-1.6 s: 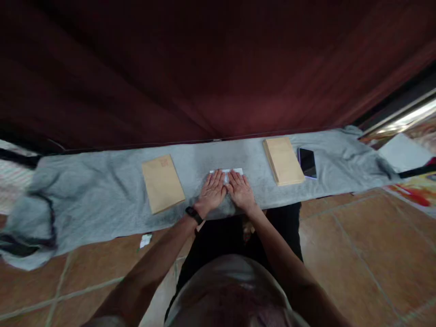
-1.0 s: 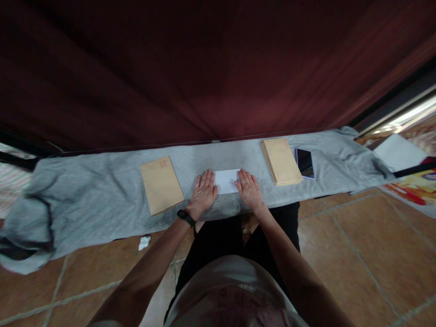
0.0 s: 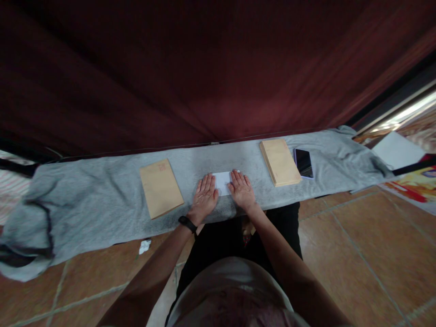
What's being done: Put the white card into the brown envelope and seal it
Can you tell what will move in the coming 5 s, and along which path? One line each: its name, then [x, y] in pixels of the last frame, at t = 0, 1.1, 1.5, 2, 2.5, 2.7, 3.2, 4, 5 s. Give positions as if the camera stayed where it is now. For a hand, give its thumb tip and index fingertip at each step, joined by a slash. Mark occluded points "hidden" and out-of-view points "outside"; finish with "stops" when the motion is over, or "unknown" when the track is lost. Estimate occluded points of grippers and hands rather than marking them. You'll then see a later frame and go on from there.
white folded paper card: [223, 183] [223, 183] [223, 183] [223, 183] [223, 183] [225, 184] [223, 185] [225, 180] [246, 181]
brown envelope with red stamp box: [161, 188] [161, 188] [161, 188] [161, 188] [161, 188] [160, 187] [172, 185] [177, 185] [197, 182]
left hand: [216, 191]/[214, 178] [221, 209]/[221, 194] [219, 210]/[216, 194] [206, 209]/[205, 196] [180, 207]/[177, 198] [174, 207]/[175, 202] [199, 194]/[199, 193] [205, 189]/[207, 187] [207, 200]/[212, 173]
right hand: [229, 185]/[231, 173] [223, 204]/[222, 190] [233, 202]/[234, 188] [237, 201]/[238, 188] [239, 187]/[243, 181] [239, 185]/[243, 183] [239, 185]/[243, 185] [240, 182]/[240, 179] [264, 185]/[262, 179]

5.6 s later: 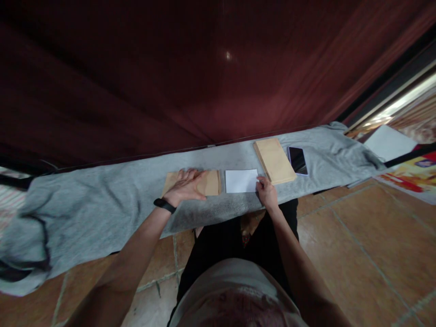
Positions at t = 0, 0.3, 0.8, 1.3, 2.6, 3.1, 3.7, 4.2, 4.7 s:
left hand: [204, 199]/[206, 172] [202, 198]/[205, 172] [198, 196]/[198, 172] [226, 195]/[224, 180] [237, 199]/[235, 183] [243, 188]/[240, 175] [238, 185]/[235, 173] [236, 184]/[232, 173] [234, 189]/[229, 177]
right hand: [259, 184]/[257, 179] [259, 184]/[257, 179] [256, 182]/[252, 177] [253, 182]/[250, 177] [241, 196]/[243, 182] [246, 195]/[249, 182] [237, 183]/[236, 174] [239, 182]/[238, 172] [246, 182]/[248, 172]

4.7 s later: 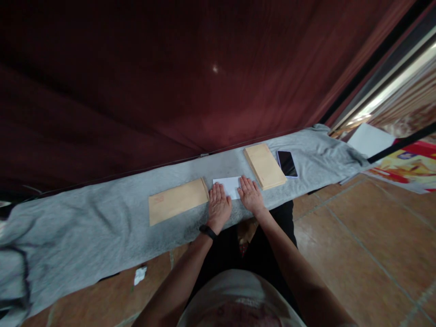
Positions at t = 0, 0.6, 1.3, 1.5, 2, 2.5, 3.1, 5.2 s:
left hand: [227, 198]/[221, 185] [229, 212]/[222, 198] [230, 203]/[226, 188] [230, 193]/[223, 182] [229, 196]/[224, 184] [231, 208]/[225, 193] [231, 220]/[221, 202] unknown
right hand: [239, 190]/[240, 179] [231, 197]/[231, 185] [240, 205]/[241, 192] [240, 205]/[241, 192] [233, 192]/[233, 181] [240, 193]/[242, 181] [244, 194]/[245, 183] [201, 192]/[199, 192]

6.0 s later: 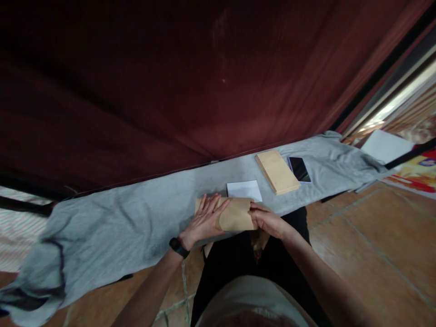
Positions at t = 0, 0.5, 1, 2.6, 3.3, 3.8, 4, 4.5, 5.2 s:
white folded paper card: [244, 191] [244, 191] [244, 191] [244, 191] [243, 192] [249, 188] [256, 190] [252, 198] [248, 199]
brown envelope with red stamp box: [225, 214] [238, 224] [240, 228] [231, 221] [209, 209] [209, 208] [208, 209] [209, 208] [211, 210]
left hand: [223, 231]/[228, 201] [230, 236]/[245, 215] [231, 240]/[249, 217] [229, 234]/[240, 210] [214, 221]/[211, 194] [214, 221]/[209, 195] [215, 221]/[209, 195] [216, 222]/[210, 197] [216, 223]/[213, 197]

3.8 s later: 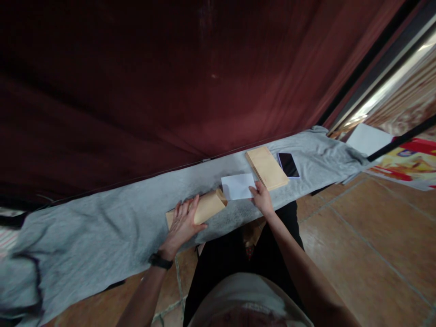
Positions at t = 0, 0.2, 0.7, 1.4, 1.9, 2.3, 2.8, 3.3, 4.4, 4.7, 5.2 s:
white folded paper card: [238, 187] [245, 188] [241, 197] [238, 198] [242, 195] [238, 198] [232, 201] [231, 202] hidden hidden hidden
brown envelope with red stamp box: [198, 210] [197, 210] [197, 210] [200, 212] [203, 212] [203, 212] [206, 212] [207, 212] [214, 200] [216, 193] [220, 189]
left hand: [204, 222]/[197, 196] [204, 222]/[197, 196] [206, 223]/[198, 198] [206, 224]/[201, 199] [207, 228]/[205, 199] [209, 226]/[204, 198] [213, 227]/[209, 199] [213, 227]/[209, 200] [211, 219]/[201, 201] [218, 213]/[217, 211] [225, 204]/[221, 200]
right hand: [250, 187]/[249, 187] [259, 191]/[257, 191] [256, 195]/[253, 195] [251, 193]/[247, 194] [256, 189]/[253, 189] [250, 195]/[247, 194] [231, 208]/[232, 216] [230, 209]/[231, 215] [237, 203]/[235, 204] [236, 204]/[235, 203] [236, 202]/[235, 200]

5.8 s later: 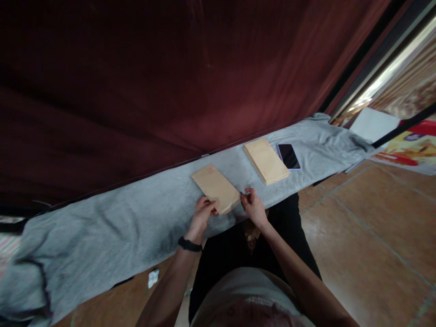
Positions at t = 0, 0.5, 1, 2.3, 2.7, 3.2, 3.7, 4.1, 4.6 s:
left hand: [220, 201]/[214, 201] [209, 191]/[207, 186] [220, 176]/[220, 166] [236, 215]/[239, 200] [235, 215]/[238, 202] [221, 187]/[222, 177] [222, 187]/[224, 176] [229, 202]/[231, 189] [235, 215]/[236, 200]
right hand: [241, 197]/[241, 192] [239, 203]/[234, 197] [239, 204]/[234, 196] [242, 202]/[235, 197] [240, 203]/[234, 197] [238, 205]/[233, 200] stops

